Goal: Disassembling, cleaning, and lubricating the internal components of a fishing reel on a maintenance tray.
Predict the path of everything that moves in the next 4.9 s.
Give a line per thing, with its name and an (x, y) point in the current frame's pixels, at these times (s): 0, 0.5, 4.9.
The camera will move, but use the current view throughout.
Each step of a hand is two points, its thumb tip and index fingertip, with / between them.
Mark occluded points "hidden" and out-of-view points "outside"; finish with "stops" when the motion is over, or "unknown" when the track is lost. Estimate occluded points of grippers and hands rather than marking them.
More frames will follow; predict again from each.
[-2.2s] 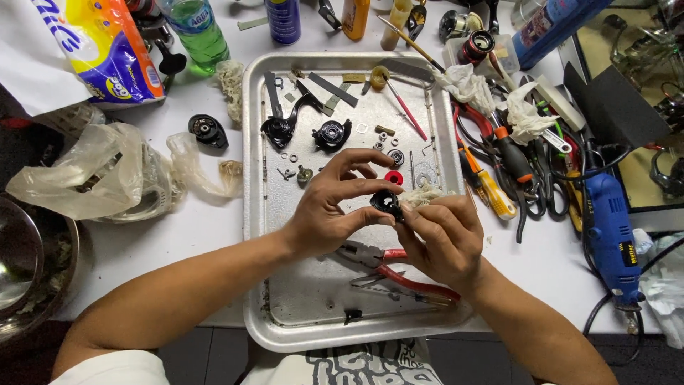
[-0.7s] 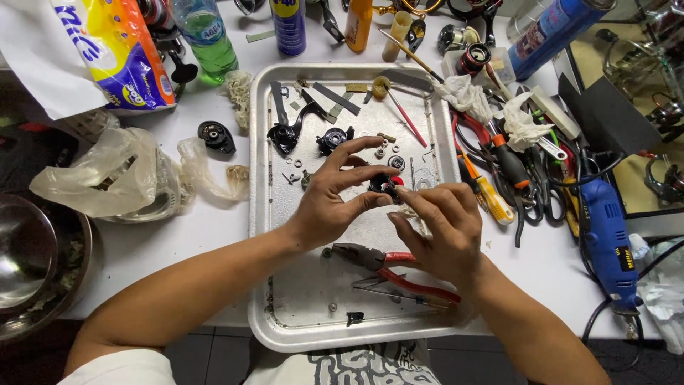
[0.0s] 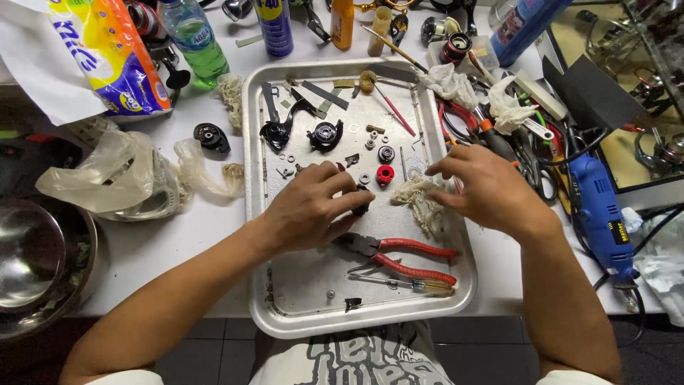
crumpled stained off-white rag: (419, 202) (416, 194) (378, 215)
left hand: (357, 214)/(370, 199) (352, 228)/(361, 204) unknown

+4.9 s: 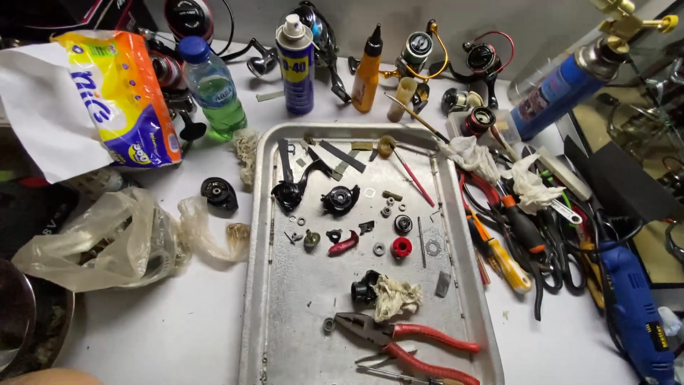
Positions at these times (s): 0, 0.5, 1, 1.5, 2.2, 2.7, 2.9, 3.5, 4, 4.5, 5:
black fishing reel body housing: (366, 289) (366, 289) (366, 289) (366, 289) (366, 289) (366, 289) (366, 289) (369, 284) (374, 270) (389, 282) (395, 277)
crumpled stained off-white rag: (397, 297) (397, 297) (397, 297) (397, 297) (397, 297) (397, 297) (397, 297) (396, 303) (436, 306) (459, 332) (459, 332)

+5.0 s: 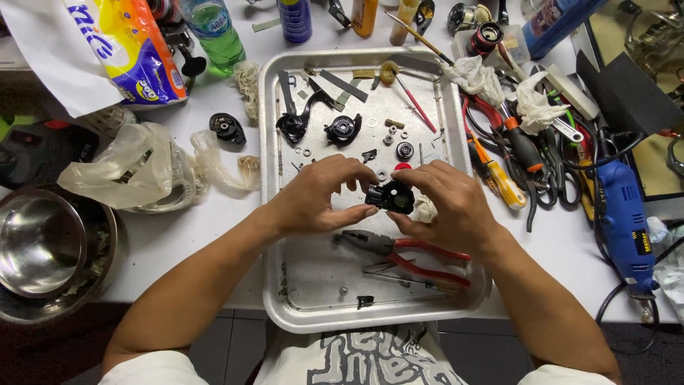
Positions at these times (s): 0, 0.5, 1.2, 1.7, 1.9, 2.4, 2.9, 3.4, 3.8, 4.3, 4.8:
black fishing reel body housing: (391, 197) (390, 191) (387, 184) (391, 190) (395, 191) (395, 196) (385, 189) (388, 196) (387, 195) (376, 181) (384, 212)
crumpled stained off-white rag: (424, 209) (424, 209) (424, 209) (424, 209) (424, 209) (424, 209) (424, 209) (424, 209) (424, 209) (438, 212) (435, 197)
left hand: (374, 207)/(375, 184) (376, 204)/(378, 183) (375, 196)/(379, 176) (369, 199)/(381, 170) (358, 171)/(368, 163) (373, 203)/(385, 156) (370, 202)/(377, 171) (373, 210)/(380, 179) (370, 209)/(378, 175) (362, 180)/(367, 147) (377, 204)/(390, 179)
right hand: (387, 212)/(389, 171) (394, 204)/(396, 165) (401, 200)/(402, 166) (411, 180)/(386, 183) (414, 178)/(386, 191) (411, 173)/(390, 199) (390, 220)/(387, 170) (392, 218)/(396, 173) (393, 215)/(397, 168) (430, 223)/(434, 200) (420, 195)/(419, 177)

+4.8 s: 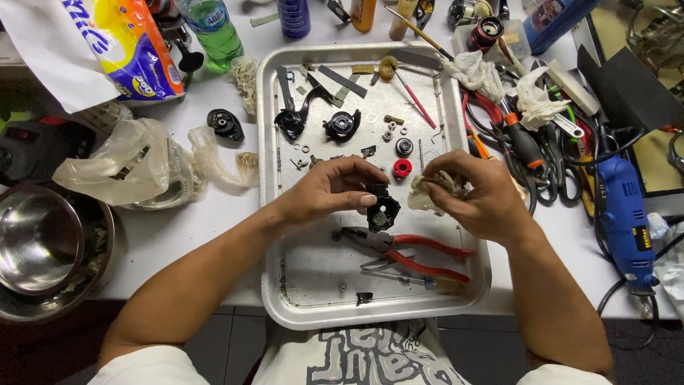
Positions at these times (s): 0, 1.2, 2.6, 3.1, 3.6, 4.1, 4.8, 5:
black fishing reel body housing: (382, 209) (373, 210) (387, 193) (388, 200) stops
crumpled stained off-white rag: (433, 192) hidden (413, 212) stops
left hand: (375, 200)/(388, 175) (372, 189)/(375, 192) (370, 201)/(377, 174) (371, 214)/(378, 192) (368, 213)/(373, 201) (370, 210)/(379, 196) (377, 214)/(377, 183) (376, 214)/(379, 184)
right hand: (418, 191)/(417, 173) (395, 205)/(384, 206) (394, 211)/(392, 169) (393, 220)/(389, 177) (390, 224)/(387, 185) (390, 221)/(388, 176) (394, 219)/(383, 179) (393, 221)/(382, 182)

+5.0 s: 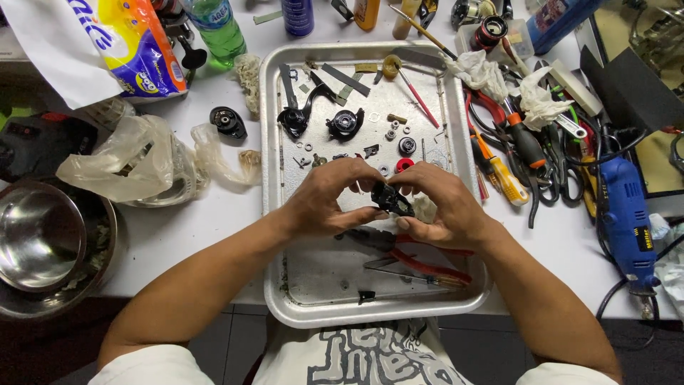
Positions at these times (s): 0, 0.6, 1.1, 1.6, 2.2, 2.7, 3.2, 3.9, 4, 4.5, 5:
left hand: (381, 212)/(385, 182) (381, 210)/(389, 178) (386, 211)/(388, 180) (385, 211)/(392, 180) (385, 210)/(389, 184) (384, 206)/(384, 185) (391, 215)/(396, 191) (387, 212)/(383, 189) (390, 212)/(382, 191) (387, 202)/(382, 179) (389, 209)/(385, 188)
right hand: (398, 219)/(387, 180) (394, 218)/(388, 175) (390, 224)/(383, 190) (393, 237)/(390, 198) (397, 223)/(388, 191) (393, 206)/(389, 184) (402, 199)/(393, 193) (398, 200)/(393, 196) (397, 201)/(395, 197) (400, 195)/(399, 190) (407, 203)/(396, 199)

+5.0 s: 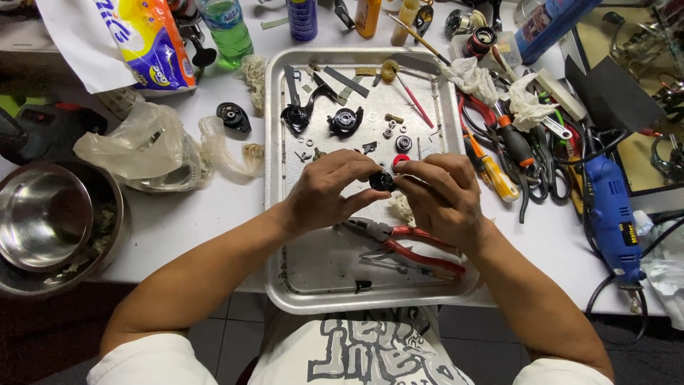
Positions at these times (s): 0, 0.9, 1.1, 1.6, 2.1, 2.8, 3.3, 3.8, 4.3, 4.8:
black fishing reel body housing: (383, 182) (384, 188) (382, 184) (384, 176) (377, 196) (352, 169) (355, 163) (352, 162) (375, 174) (374, 178)
orange oil bottle with black nozzle: (367, 17) (367, 17) (367, 17) (367, 17) (367, 17) (367, 17) outside outside (434, 94) (430, 134)
left hand: (386, 192)/(383, 171) (388, 200)/(385, 177) (386, 194)/(378, 175) (384, 188)/(382, 163) (376, 208)/(380, 189) (358, 183)/(354, 159) (364, 180)/(351, 154) (364, 179)/(348, 150) (370, 193)/(374, 157) (370, 188)/(373, 164)
right hand: (403, 183)/(393, 181) (393, 196)/(397, 191) (393, 187)/(396, 192) (410, 171)/(409, 159) (335, 53)/(339, 34) (290, 1)/outside outside outside (422, 105)/(439, 82) (435, 134)/(435, 112)

